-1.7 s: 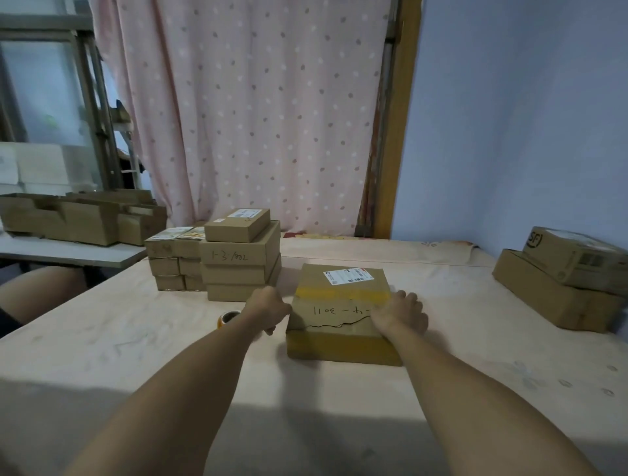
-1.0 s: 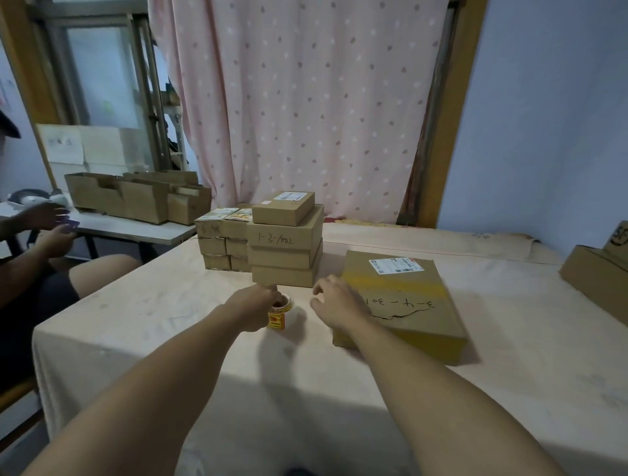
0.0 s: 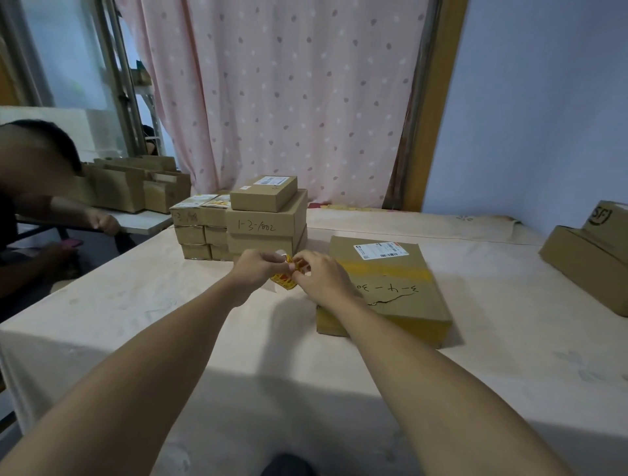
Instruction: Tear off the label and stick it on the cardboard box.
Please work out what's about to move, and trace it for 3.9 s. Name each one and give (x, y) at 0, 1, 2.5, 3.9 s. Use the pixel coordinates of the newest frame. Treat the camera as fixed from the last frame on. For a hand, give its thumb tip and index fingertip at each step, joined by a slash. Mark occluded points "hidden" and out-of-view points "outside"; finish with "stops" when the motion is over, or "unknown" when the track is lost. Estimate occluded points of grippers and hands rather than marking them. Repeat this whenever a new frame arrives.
roll of yellow labels: (285, 275) (266, 284) (257, 305) (257, 305)
yellow and red sticker: hidden (319, 266) (408, 281) (412, 291)
left hand: (292, 268)/(289, 269) (260, 286)/(267, 282) (390, 278)/(390, 271) (406, 287)/(407, 279)
right hand: (288, 267)/(293, 261) (318, 263)/(314, 264) (409, 273)/(408, 264) (416, 289)/(415, 282)

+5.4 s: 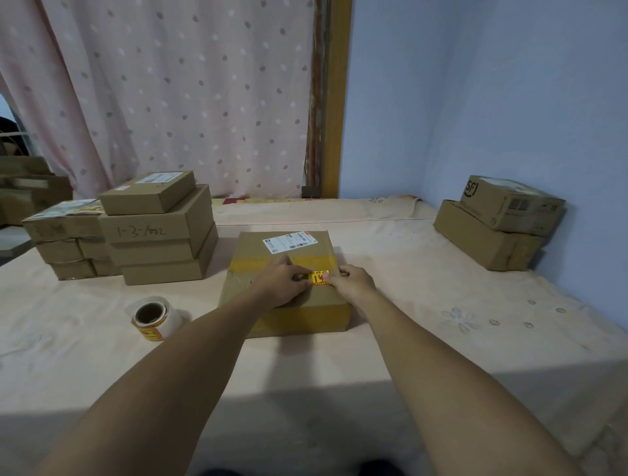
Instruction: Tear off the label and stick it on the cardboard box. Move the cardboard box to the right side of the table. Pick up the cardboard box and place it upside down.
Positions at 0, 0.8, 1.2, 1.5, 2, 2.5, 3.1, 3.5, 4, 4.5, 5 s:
large cardboard box with yellow tape: (287, 280) (293, 278) (362, 272) (417, 272) (432, 255) (439, 248) stops
yellow and red sticker: (319, 278) (326, 272) (397, 264) (458, 270) (469, 250) (476, 243) (477, 242) (479, 242) (474, 242) stops
small cardboard box with white shipping label: (148, 192) (148, 192) (148, 192) (148, 192) (148, 192) (148, 192) (148, 192) (148, 192) (148, 192) (148, 192) (163, 194)
left hand: (311, 276)/(310, 266) (241, 281)/(241, 292) (328, 277)/(323, 278) (402, 286)/(388, 282) (426, 266)/(409, 262) (434, 254)/(419, 251) (433, 256)/(413, 253) (410, 251)/(394, 245) (268, 231)/(254, 224) (112, 214)/(98, 218) (123, 196)/(119, 207)
right hand: (324, 271)/(329, 273) (343, 279)/(345, 282) (417, 271)/(423, 275) (466, 287)/(491, 292) (488, 265)/(511, 269) (495, 255)/(511, 261) (494, 263)/(513, 264) (466, 257)/(472, 255) (339, 223)/(346, 221) (188, 209)/(202, 205) (146, 204)/(167, 193)

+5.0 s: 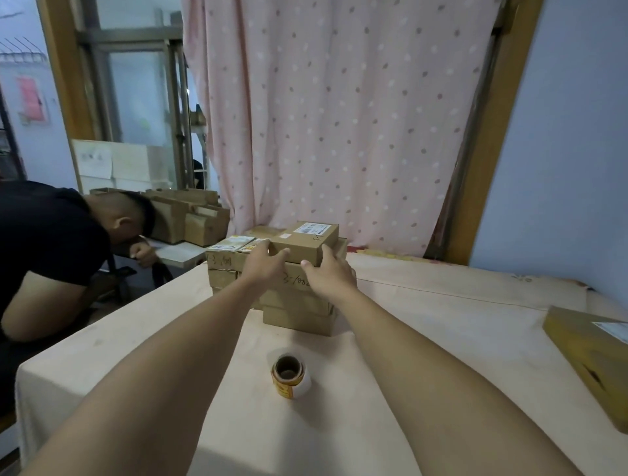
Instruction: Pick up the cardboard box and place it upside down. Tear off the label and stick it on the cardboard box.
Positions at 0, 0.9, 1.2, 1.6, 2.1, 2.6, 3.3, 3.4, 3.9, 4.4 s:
roll of yellow labels: (289, 376) (289, 376) (289, 376) (289, 376) (289, 376) (289, 376) (289, 376) (289, 376) (287, 378) (304, 350)
small cardboard box with white shipping label: (305, 241) (380, 252) (422, 284) (439, 343) (410, 376) (412, 387) (415, 392) stops
left hand: (289, 248)/(280, 255) (367, 255)/(359, 261) (399, 291)/(401, 293) (397, 321)/(380, 319) (358, 368)/(362, 361) (360, 373)/(365, 372) (289, 352)/(292, 357) (273, 363)/(280, 364) (264, 369)/(274, 369) (307, 347)/(301, 355)
right hand: (305, 259)/(321, 248) (414, 255)/(421, 262) (502, 298)/(494, 302) (530, 358)/(511, 362) (480, 361)/(487, 389) (465, 396)/(467, 390) (400, 360)/(403, 349) (379, 359)/(377, 348) (326, 367)/(322, 354) (313, 355)/(316, 343)

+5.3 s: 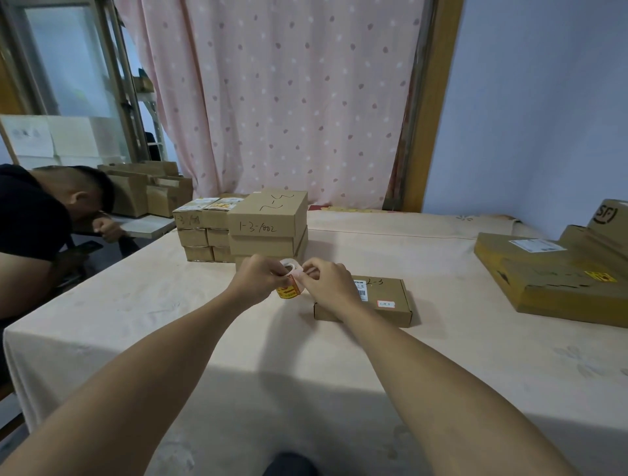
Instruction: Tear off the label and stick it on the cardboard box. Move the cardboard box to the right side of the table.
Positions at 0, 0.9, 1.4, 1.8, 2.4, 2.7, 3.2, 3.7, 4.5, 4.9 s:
roll of yellow labels: (289, 280) (273, 286) (278, 300) (274, 301) (269, 303) stops
small cardboard box with white shipping label: (368, 299) (368, 299) (368, 299) (368, 299) (368, 299) (368, 299) (368, 299) (368, 299) (372, 292) (420, 268)
yellow and red sticker: hidden (309, 270) (343, 271) (370, 285) (388, 291) (388, 296) (385, 296) (387, 296) (399, 293) (445, 274)
left hand: (289, 280)/(289, 277) (270, 285)/(272, 283) (270, 311)/(259, 310) (314, 284)/(314, 287) (372, 288)/(377, 282) (376, 291)/(378, 283) (374, 291)/(379, 284) (351, 288)/(351, 285) (334, 285)/(325, 288) (376, 260)/(372, 256)
right hand: (298, 269)/(302, 273) (321, 269)/(314, 271) (352, 269)/(352, 265) (376, 277)/(372, 272) (389, 280)/(391, 278) (392, 286)/(394, 285) (392, 291)/(397, 290) (405, 297)/(401, 293) (405, 295)/(407, 285) (470, 273)/(474, 278)

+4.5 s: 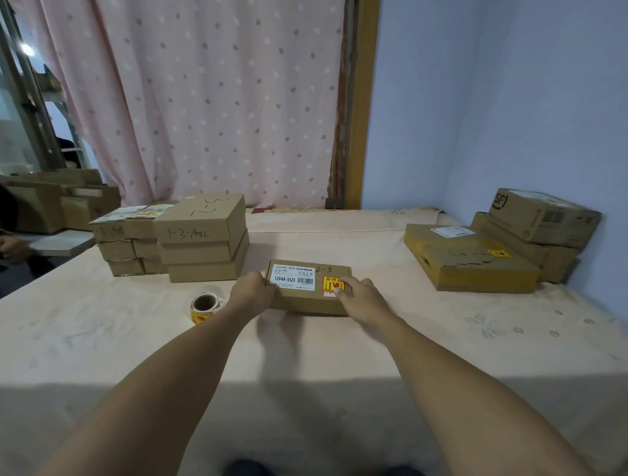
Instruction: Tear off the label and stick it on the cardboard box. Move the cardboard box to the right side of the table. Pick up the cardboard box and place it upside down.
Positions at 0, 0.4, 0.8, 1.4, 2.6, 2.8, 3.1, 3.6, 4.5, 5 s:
small cardboard box with white shipping label: (308, 287) (347, 260) (424, 240) (474, 244) (476, 244) (477, 242) stops
yellow and red sticker: (334, 285) (372, 263) (444, 247) (485, 244) (489, 239) stops
cardboard box marked 3-2: (201, 217) (201, 217) (201, 217) (201, 217) (201, 217) (201, 217) (201, 217) (201, 217) (203, 219) (223, 206)
left hand: (271, 284)/(263, 288) (309, 256)/(306, 253) (414, 245)/(400, 246) (487, 245)/(479, 247) (482, 239)/(475, 234) (467, 239)/(459, 232) (409, 226)/(402, 220) (260, 216)/(254, 211) (167, 219)/(164, 225) (189, 211)/(188, 212)
right hand: (338, 286)/(340, 276) (391, 259)/(396, 264) (458, 254)/(459, 258) (506, 244)/(502, 264) (494, 258)/(513, 241) (487, 249)/(505, 234) (449, 236)/(459, 223) (316, 218)/(327, 205) (214, 220)/(228, 223) (248, 206)/(256, 217)

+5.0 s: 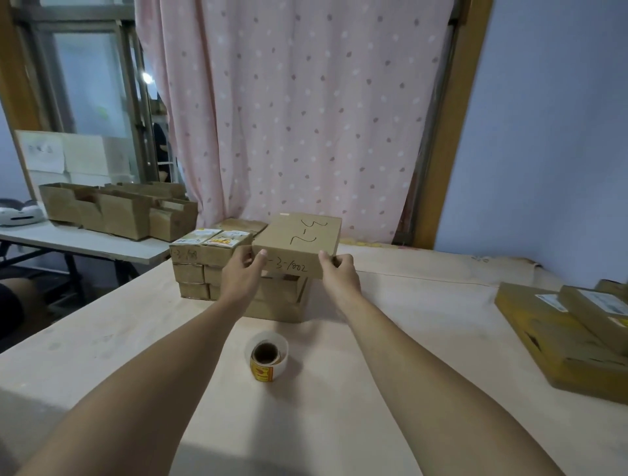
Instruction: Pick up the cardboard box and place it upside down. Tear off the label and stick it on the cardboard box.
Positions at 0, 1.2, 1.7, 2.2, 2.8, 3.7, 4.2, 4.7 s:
roll of yellow labels: (266, 359) (266, 359) (266, 359) (266, 359) (266, 359) (276, 336) (295, 331) (304, 332)
cardboard box marked 3-2: (297, 244) (400, 360) (393, 363) (398, 373) stops
left hand: (264, 250)/(262, 250) (347, 329)/(343, 336) (342, 337)/(341, 346) (316, 320)/(320, 326) (231, 353)/(263, 344) (284, 336)/(277, 346) (290, 348)/(296, 346) (294, 361)/(306, 348)
right hand: (325, 251)/(331, 262) (455, 338)/(451, 353) (445, 361)/(435, 350) (420, 338)/(417, 321) (312, 347)/(306, 335) (280, 345)/(289, 341) (304, 334)/(309, 340) (311, 333)/(314, 325)

